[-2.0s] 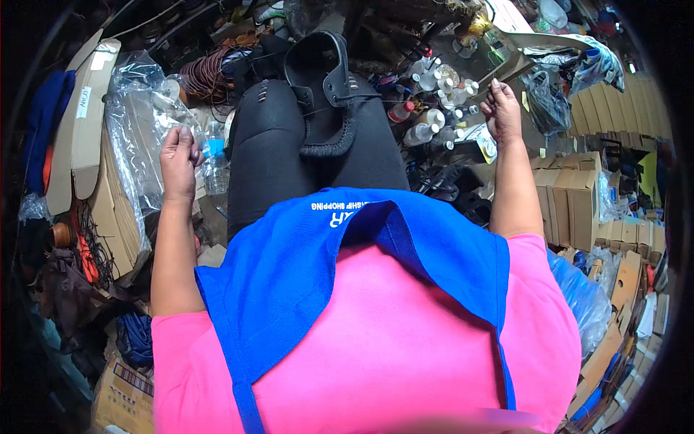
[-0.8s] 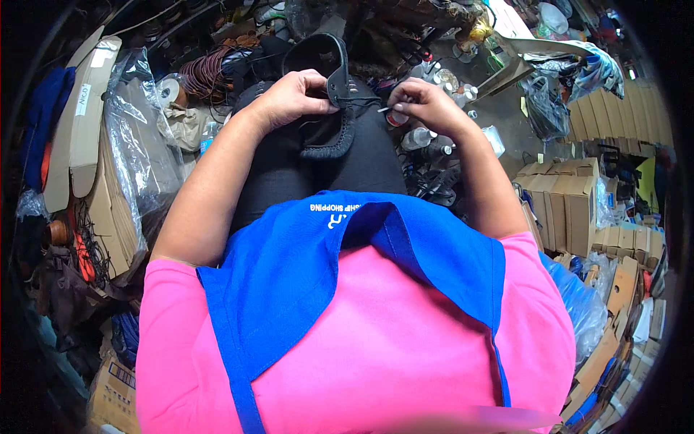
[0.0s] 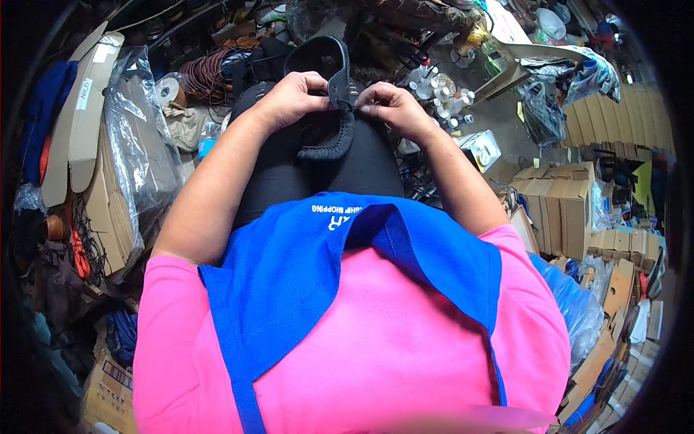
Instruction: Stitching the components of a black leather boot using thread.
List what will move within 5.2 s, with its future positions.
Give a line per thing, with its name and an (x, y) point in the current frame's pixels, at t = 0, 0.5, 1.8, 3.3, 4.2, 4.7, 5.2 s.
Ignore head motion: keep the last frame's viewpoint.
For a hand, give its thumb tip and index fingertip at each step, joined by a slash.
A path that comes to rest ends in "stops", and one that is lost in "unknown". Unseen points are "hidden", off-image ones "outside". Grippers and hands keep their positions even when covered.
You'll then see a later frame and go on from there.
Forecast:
black thread: (357, 110) (357, 118) (302, 119) hidden (302, 107) (363, 118) (364, 116)
left hand: (334, 107)/(339, 97) (334, 108)/(342, 102) (267, 145)/(262, 134) (335, 113)/(334, 99) (230, 94)/(233, 78) (295, 114)/(321, 91) (303, 111)/(336, 95)
right hand: (362, 111)/(358, 107) (367, 120)/(360, 110) (426, 84)/(414, 92) (352, 118)/(365, 113) (377, 124)/(364, 113) (379, 118)/(368, 107) (381, 115)/(368, 103)

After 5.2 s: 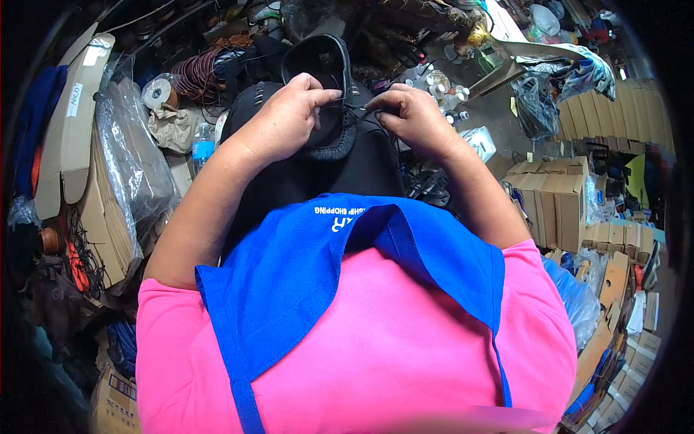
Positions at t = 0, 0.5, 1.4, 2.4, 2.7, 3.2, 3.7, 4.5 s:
metal sewing needle: (361, 107) (343, 110) (365, 106) (386, 105) (376, 88) (417, 89) (393, 105) hidden
black thread: (365, 117) (354, 118) (352, 105) (356, 106) (356, 101) (370, 102) (370, 104) (360, 112)
left hand: (304, 113)/(337, 96) (318, 112)/(334, 100) (324, 114)/(330, 102) (246, 112)/(245, 103) (319, 112)/(321, 102) (251, 134)/(252, 128) (267, 118)/(258, 118) (187, 151)/(183, 110)
right hand: (382, 115)/(369, 103) (366, 111)/(345, 82) (373, 115)/(367, 93) (400, 107)/(400, 108) (391, 82)/(382, 81) (425, 81)/(422, 85) (404, 105)/(401, 98) (423, 99)/(413, 103)

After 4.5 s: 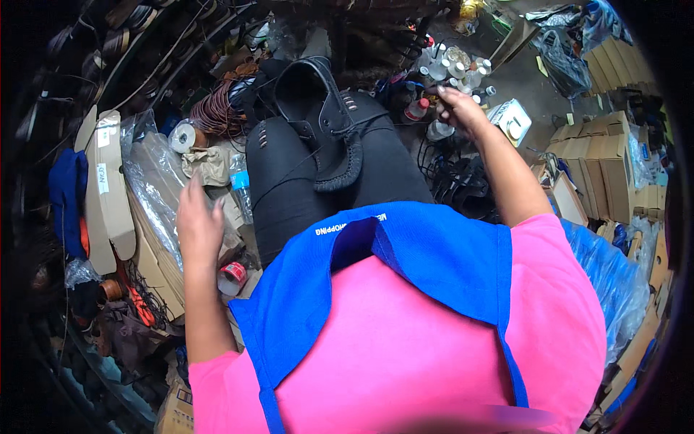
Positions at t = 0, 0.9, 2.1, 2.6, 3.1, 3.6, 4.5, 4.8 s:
black leather boot: (322, 122) (292, 85) (260, 181) (251, 193) (252, 191) (254, 188) (255, 193) (250, 190)
metal sewing needle: hidden hidden (434, 29) (254, 156) (258, 160) (258, 155) (263, 151) hidden
black thread: (374, 117) hidden (252, 130) (248, 161) (254, 162) hidden hidden hidden
left hand: (215, 201)/(200, 169) (257, 81)/(236, 52) (234, 161)/(236, 160) (240, 170)/(245, 165) (240, 169)/(245, 165) (238, 171)/(245, 167) (250, 168)/(253, 158) (247, 158)/(253, 152)
right hand: (434, 88)/(426, 94) (317, 102)/(333, 71) (452, 22)/(443, 23) (273, 157)/(263, 151) (275, 163)/(270, 156) (273, 159)/(268, 154) (280, 154)/(267, 156) (283, 140)/(273, 141)

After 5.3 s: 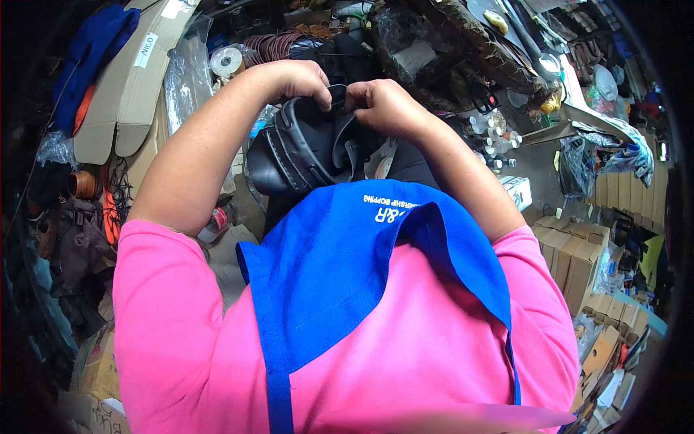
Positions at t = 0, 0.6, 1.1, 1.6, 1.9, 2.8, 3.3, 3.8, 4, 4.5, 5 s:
black leather boot: (306, 141) (322, 139) (336, 119) (337, 116) (336, 121) (339, 115) (309, 128) (314, 106) (303, 101) (286, 111) (282, 112)
black thread: hidden hidden (372, 138) (369, 135) (366, 140) (362, 143) (355, 124) (346, 104) hidden hidden hidden
left hand: (325, 109)/(324, 108) (328, 106)/(326, 92) (317, 119)/(326, 92) (316, 112)/(322, 92) (315, 110)/(316, 97) (316, 120)/(320, 98) (292, 101)/(309, 90) (315, 103)/(341, 85) (317, 104)/(326, 89) (304, 105)/(302, 93) (310, 115)/(302, 108)
right hand: (360, 117)/(351, 110) (361, 113)/(360, 104) (357, 107)/(351, 95) (356, 110)/(350, 97) (350, 110)/(347, 98) (359, 108)/(361, 100) (358, 146)/(350, 126) (364, 94)/(360, 84) (344, 97)/(341, 92) (329, 118)/(324, 113) (334, 120)/(327, 116)

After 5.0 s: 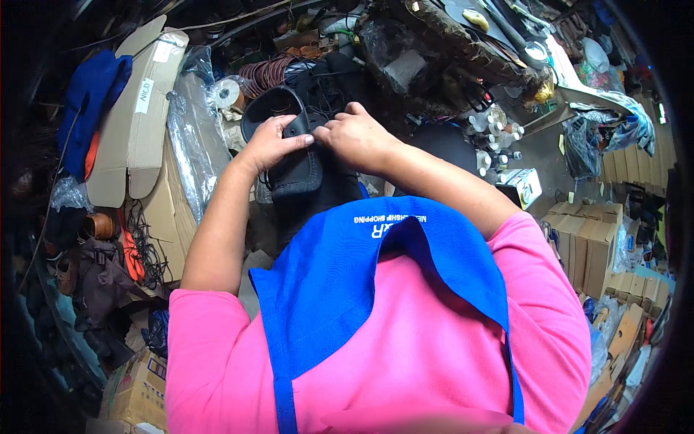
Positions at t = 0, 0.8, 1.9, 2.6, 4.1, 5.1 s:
black leather boot: (285, 141) (280, 148) (293, 158) (296, 183) (286, 145) (293, 146)
metal sewing needle: hidden (410, 97) hidden hidden hidden (325, 147)
black thread: hidden (344, 127) (317, 127) (356, 104) (375, 115) (333, 157)
left hand: (312, 140)/(304, 134) (295, 147)/(292, 144) (288, 135)/(287, 142) (321, 156)/(298, 171) (300, 144)/(296, 118) (304, 154)/(292, 150)
right hand: (336, 143)/(328, 139) (430, 93)/(416, 94) (345, 147)/(339, 133) (386, 69)/(377, 65) (426, 85)/(421, 79) (348, 151)/(333, 143)

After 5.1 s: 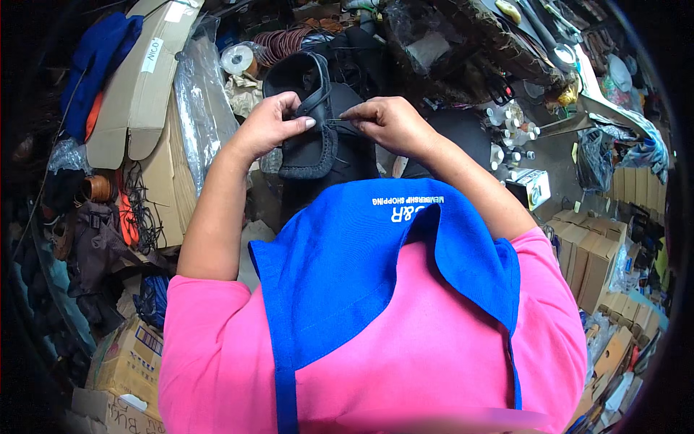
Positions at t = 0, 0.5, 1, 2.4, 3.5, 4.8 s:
metal sewing needle: (337, 119) (350, 118) (355, 119) hidden (320, 115) hidden
black thread: (345, 130) (350, 149) (356, 152) (272, 131) (307, 130) (342, 124)
left hand: (314, 124)/(302, 119) (321, 118)/(335, 109) (329, 120)/(339, 107) (225, 150)/(228, 144) (302, 124)/(308, 114) (323, 112)/(319, 106)
right hand: (360, 126)/(346, 115) (358, 124)/(350, 117) (361, 123)/(352, 119) (334, 131)/(327, 87) (347, 113)/(339, 98) (349, 112)/(343, 104)

